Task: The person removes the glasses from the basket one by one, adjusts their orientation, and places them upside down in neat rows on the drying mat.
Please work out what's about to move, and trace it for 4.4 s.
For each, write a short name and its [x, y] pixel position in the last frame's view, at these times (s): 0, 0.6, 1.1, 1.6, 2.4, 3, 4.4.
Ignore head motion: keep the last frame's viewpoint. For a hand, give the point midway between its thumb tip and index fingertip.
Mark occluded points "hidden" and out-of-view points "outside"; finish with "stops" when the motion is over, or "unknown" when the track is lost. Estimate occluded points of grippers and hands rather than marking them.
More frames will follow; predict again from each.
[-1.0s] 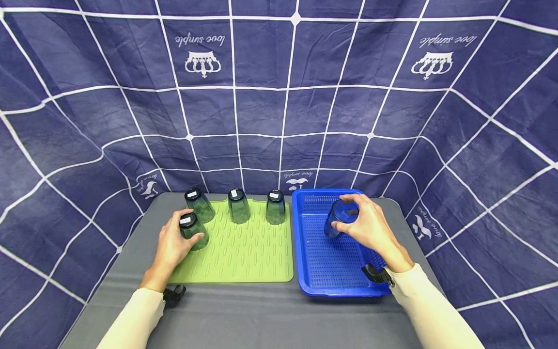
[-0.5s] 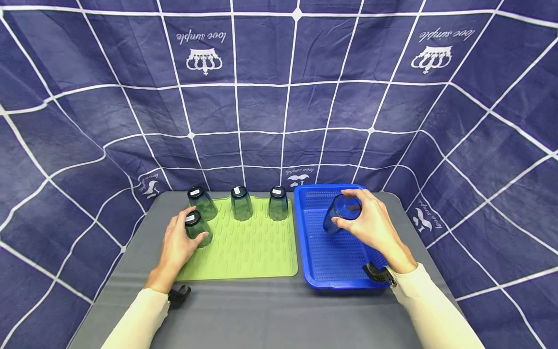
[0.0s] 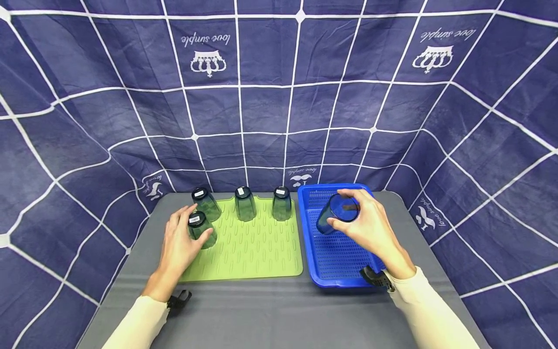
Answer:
dark green translucent drinking glass: [337, 213] [327, 215] [320, 217] [310, 221] [301, 226] [293, 233] [295, 238]
left hand: [196, 220] [216, 220] [237, 222] [255, 227] [276, 232] [280, 232] [287, 240]
right hand: [332, 207] [323, 209] [316, 213] [308, 216] [305, 219] [305, 222] [308, 230]

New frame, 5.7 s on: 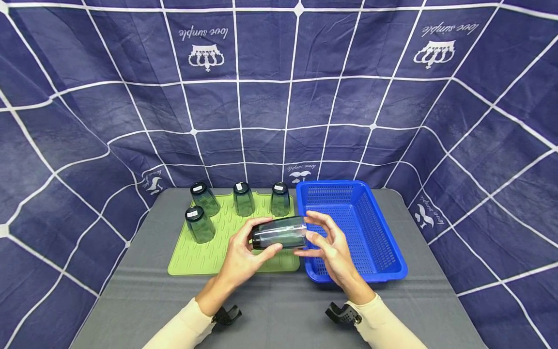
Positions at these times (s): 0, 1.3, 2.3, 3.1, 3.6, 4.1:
dark green translucent drinking glass: [279, 234] [257, 227] [245, 223] [241, 223] stops
left hand: [273, 236] [249, 228] [240, 219] [235, 215] stops
right hand: [304, 226] [324, 224] [332, 223] [331, 225] [329, 229] [328, 234]

